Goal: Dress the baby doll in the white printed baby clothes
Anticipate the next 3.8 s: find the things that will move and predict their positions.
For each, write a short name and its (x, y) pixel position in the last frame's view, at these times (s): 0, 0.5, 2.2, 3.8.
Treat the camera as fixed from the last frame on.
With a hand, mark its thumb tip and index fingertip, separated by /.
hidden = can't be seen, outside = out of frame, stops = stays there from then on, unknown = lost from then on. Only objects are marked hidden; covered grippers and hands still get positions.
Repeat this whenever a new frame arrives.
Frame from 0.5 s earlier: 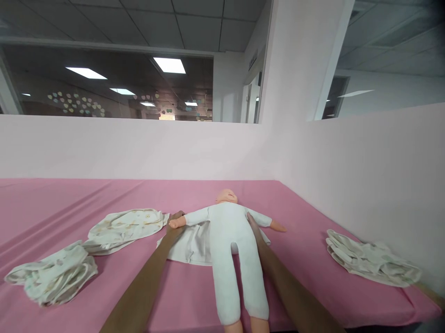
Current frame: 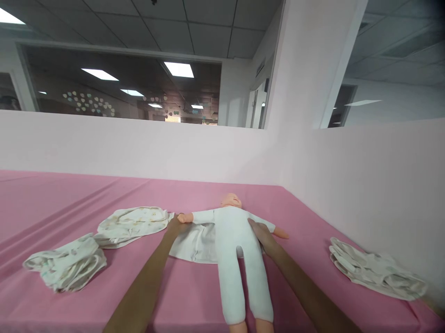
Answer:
white printed baby shirt: (199, 243) (196, 245) (203, 247) (207, 227)
left hand: (191, 219)/(188, 219) (187, 214)/(182, 219) (215, 226)/(216, 225) (259, 223)/(259, 214)

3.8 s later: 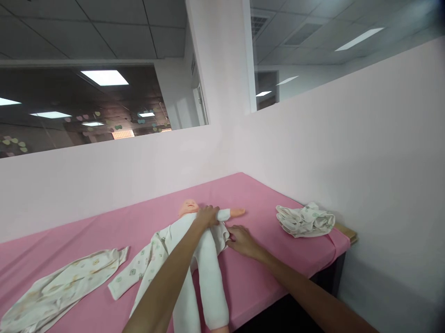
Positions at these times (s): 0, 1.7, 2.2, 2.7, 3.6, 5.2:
white printed baby shirt: (161, 254) (229, 242) (230, 241) (232, 240) (224, 243) (202, 257)
baby doll with white cloth body: (197, 242) (187, 254) (186, 250) (188, 251) (187, 256) (186, 266)
left hand: (218, 223)/(218, 213) (220, 229)/(217, 218) (239, 225)/(238, 213) (231, 216)/(226, 218) (217, 217)/(216, 222) unknown
right hand: (228, 241)/(230, 242) (256, 207)/(253, 207) unknown

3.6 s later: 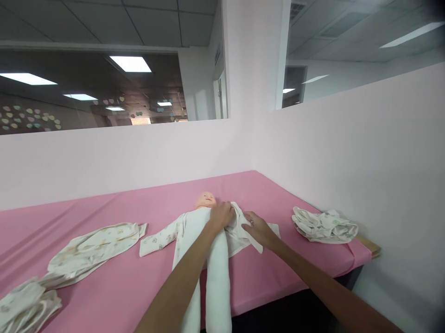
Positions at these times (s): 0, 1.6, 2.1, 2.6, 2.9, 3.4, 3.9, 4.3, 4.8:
white printed baby shirt: (236, 233) (217, 241) (219, 240) (220, 240) (218, 235) (197, 246) (213, 232) (206, 243) (202, 245)
baby doll with white cloth body: (202, 239) (202, 248) stops
right hand: (245, 225)/(241, 215) (220, 245)/(219, 239) (217, 223)/(221, 226) unknown

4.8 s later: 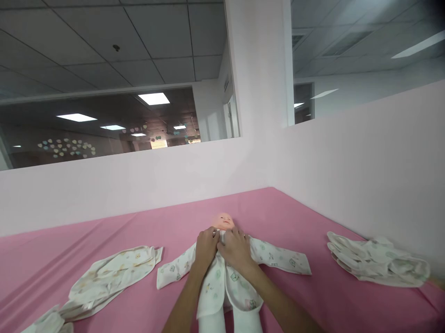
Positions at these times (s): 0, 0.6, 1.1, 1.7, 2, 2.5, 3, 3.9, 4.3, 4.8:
white printed baby shirt: (224, 276) (227, 274) (228, 276) (227, 277) (227, 277) (226, 278) (227, 278) (229, 269) stops
left hand: (217, 231)/(219, 240) (218, 234)/(220, 240) (221, 234)/(222, 239) (220, 237)/(222, 244) (218, 235)/(222, 243) (219, 234)/(220, 241) (219, 237)/(220, 241) (219, 250)/(219, 254) (217, 246)/(219, 249) (224, 242)/(225, 245)
right hand: (224, 242)/(226, 240) (227, 228)/(225, 234) (226, 232)/(222, 233) (226, 237)/(220, 241) (227, 241)/(218, 240) (227, 240)/(222, 236) (228, 242)/(223, 236) (232, 242)/(231, 246) (234, 237)/(234, 242) (229, 239)/(226, 242)

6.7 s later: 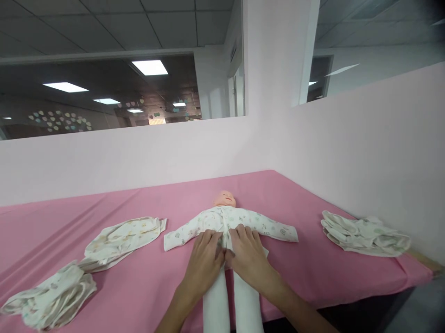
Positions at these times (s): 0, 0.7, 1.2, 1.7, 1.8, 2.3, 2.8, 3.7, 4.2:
white printed baby shirt: (226, 227) (228, 223) (227, 223) (228, 224) (228, 224) (228, 227) (228, 231) (226, 233) (227, 239)
left hand: (219, 250)/(226, 243) (221, 240)/(223, 238) (219, 233)/(220, 238) (224, 234)/(225, 238) (223, 235)/(225, 241) (220, 238)/(225, 245) (222, 236)/(226, 247) (218, 266)/(220, 250) (197, 273)/(204, 269)
right hand: (235, 249)/(231, 246) (249, 227)/(245, 230) (252, 230)/(249, 229) (239, 233)/(231, 234) (239, 231)/(231, 233) (234, 243)/(224, 235) (234, 251)/(221, 235) (245, 264)/(236, 247) (262, 264)/(264, 275)

